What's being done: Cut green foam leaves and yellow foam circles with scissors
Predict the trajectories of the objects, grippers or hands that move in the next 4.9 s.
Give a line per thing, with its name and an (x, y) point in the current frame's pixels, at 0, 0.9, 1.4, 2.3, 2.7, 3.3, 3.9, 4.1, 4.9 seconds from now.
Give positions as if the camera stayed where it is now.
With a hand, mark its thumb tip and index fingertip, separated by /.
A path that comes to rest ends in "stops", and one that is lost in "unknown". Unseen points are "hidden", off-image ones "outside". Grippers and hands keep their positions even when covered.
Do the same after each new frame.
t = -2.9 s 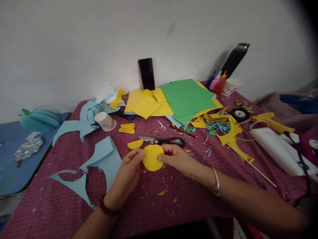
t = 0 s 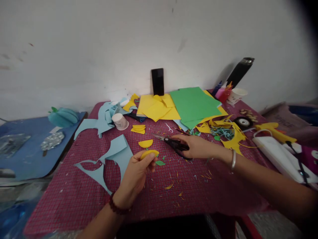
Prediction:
yellow foam circle: (150, 153) (149, 157) (154, 156) (159, 155) (160, 155) (162, 158) (163, 161) (164, 162) (162, 164)
black-handled scissors: (172, 143) (181, 177) (184, 176) (185, 174) (188, 174) (191, 175) (196, 175) (198, 176) (194, 174)
left hand: (156, 154)/(155, 155) (160, 156)/(156, 159) (164, 155)/(159, 158) (165, 153)/(162, 158) (166, 153)/(163, 160) (168, 155)/(165, 164) (169, 158)/(168, 165) (170, 160)/(168, 167) (169, 162)/(166, 169)
right hand: (179, 154)/(169, 139) (185, 193)/(170, 166) (193, 191)/(173, 164) (189, 189)/(175, 165) (192, 187)/(178, 165) (196, 186)/(181, 166) (200, 189)/(184, 167) (202, 190)/(186, 168) (197, 184)/(184, 165)

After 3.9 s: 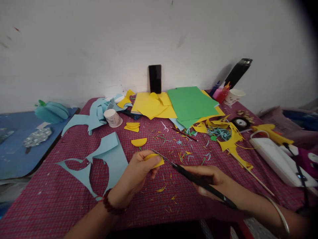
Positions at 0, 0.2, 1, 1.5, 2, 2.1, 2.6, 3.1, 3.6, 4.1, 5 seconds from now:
yellow foam circle: (156, 160) (156, 162) (155, 164) (146, 168) (139, 171) (141, 172) (144, 166) (148, 157) (151, 157) (149, 161) (151, 162)
black-handled scissors: (191, 177) (193, 178) (188, 176) (182, 153) stops
left hand: (163, 158)/(161, 165) (163, 160)/(161, 167) (163, 162)/(159, 169) (145, 155)/(156, 164) (139, 178)/(143, 172) (138, 180)/(145, 173) (140, 163)/(144, 156) (148, 153)/(152, 154) (153, 159)/(154, 154) (152, 156)/(153, 157) (143, 146)/(150, 153)
right hand: (194, 193)/(178, 168) (196, 194)/(180, 169) (192, 186)/(178, 165) (192, 161)/(184, 150) (170, 163)/(165, 157) (158, 166)/(155, 162) (154, 163)/(154, 166) (157, 157)/(158, 155) (156, 155)/(160, 158) (153, 160)/(157, 161) (156, 159)/(161, 161)

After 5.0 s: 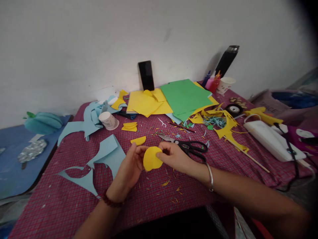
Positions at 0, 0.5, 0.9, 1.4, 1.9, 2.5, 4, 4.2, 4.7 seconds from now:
yellow foam circle: (153, 159) (157, 159) (154, 159) (150, 158) (145, 158) stops
black-handled scissors: (183, 144) (183, 144) (183, 144) (182, 147) (181, 161) (164, 164) stops
left hand: (143, 144)/(150, 150) (157, 158)/(154, 159) (154, 155)/(152, 155) (154, 152)/(153, 153) (149, 150)/(147, 152) (143, 149)/(143, 154) (143, 148)/(143, 155) (143, 148)/(142, 156) (146, 150)/(144, 156)
right hand: (157, 155)/(163, 157) (158, 156)/(162, 158) (154, 156)/(159, 160) (194, 153)/(183, 143) (187, 179)/(169, 149) (169, 176)/(155, 158) (166, 175)/(156, 159) (165, 174)/(156, 159) (169, 174)/(157, 161)

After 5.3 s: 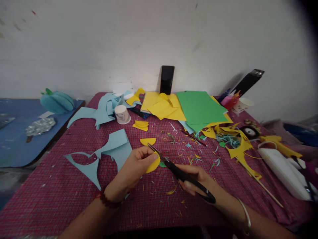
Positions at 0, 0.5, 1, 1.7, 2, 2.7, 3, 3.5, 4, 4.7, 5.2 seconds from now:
yellow foam circle: (154, 163) (152, 164) (155, 164) (163, 158) (163, 156) (167, 160) (166, 166) (164, 163) (168, 155) (185, 140) (181, 142)
black-handled scissors: (178, 173) (179, 174) (189, 160) (202, 159) stops
left hand: (161, 156)/(155, 160) (159, 157)/(154, 161) (159, 156)/(160, 157) (161, 158)/(158, 158) (160, 157)/(158, 156) (164, 161)/(159, 161) (162, 163)/(162, 156) (160, 155)/(156, 160) (132, 134)/(135, 133) (184, 145)/(183, 146) (145, 136)/(145, 137)
right hand: (182, 186)/(170, 168) (179, 187)/(169, 167) (199, 172)/(189, 155) (171, 158)/(163, 160) (174, 162)/(165, 158) (176, 163)/(168, 160) (168, 165)/(166, 162) (172, 156)/(164, 161) (170, 155)/(170, 154) (189, 144)/(180, 140) (181, 142)/(178, 138)

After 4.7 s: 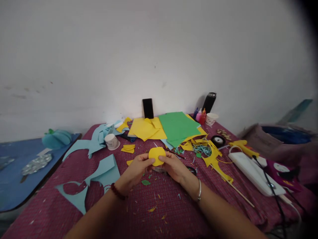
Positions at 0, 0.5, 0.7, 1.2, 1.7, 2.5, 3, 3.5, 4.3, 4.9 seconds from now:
yellow foam circle: (157, 156) (158, 159) (157, 160) (158, 158) (153, 167) (150, 170) (148, 164) (149, 164) (148, 166) (145, 165)
folded yellow foam half-circle: (130, 163) (130, 163) (135, 163) (137, 158) (147, 163) (144, 165) (145, 161) (147, 162) (146, 164) (144, 163)
left hand: (157, 160)/(158, 161) (128, 158)/(129, 159) (133, 163)/(133, 163) (140, 159)/(139, 162) (149, 167)/(151, 168) (147, 167)/(148, 167) (146, 164)/(148, 166) (148, 166)/(150, 166) (147, 165)/(151, 167) (143, 164)/(142, 170)
right hand: (158, 158)/(155, 156) (156, 159)/(156, 155) (155, 161)/(155, 159) (156, 160)/(155, 160) (152, 165)/(152, 170) (152, 165)/(151, 176) (152, 166)/(154, 171) (152, 166)/(156, 170) (152, 167)/(156, 172) (149, 166)/(151, 175)

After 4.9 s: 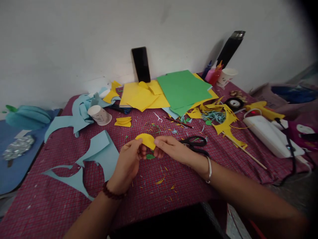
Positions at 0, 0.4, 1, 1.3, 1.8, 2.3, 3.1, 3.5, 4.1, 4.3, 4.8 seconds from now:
yellow foam circle: (147, 141) (146, 140) (148, 140) (149, 141) (152, 142) (154, 143) (152, 152) (151, 143) (147, 143) stops
folded yellow foam half-circle: (145, 139) (145, 140) (147, 140) (148, 140) (151, 141) (153, 142) (151, 150) (150, 142) (147, 142) stops
left hand: (144, 139)/(144, 146) (145, 140)/(144, 146) (149, 143)/(150, 144) (149, 144)/(149, 148) (153, 144)/(148, 150) (152, 143)/(148, 148) (147, 148)/(147, 148) (152, 142)/(152, 145) (147, 141)/(144, 147) (147, 141)/(147, 143) (144, 141)/(146, 143)
right hand: (152, 143)/(156, 152) (150, 152)/(155, 153) (154, 148)/(156, 151) (153, 148)/(155, 149) (154, 147)/(156, 147) (154, 148)/(154, 148) (155, 157)/(152, 155) (153, 147)/(158, 152) (148, 151)/(152, 155) (148, 152)/(153, 156) (152, 151)/(153, 155)

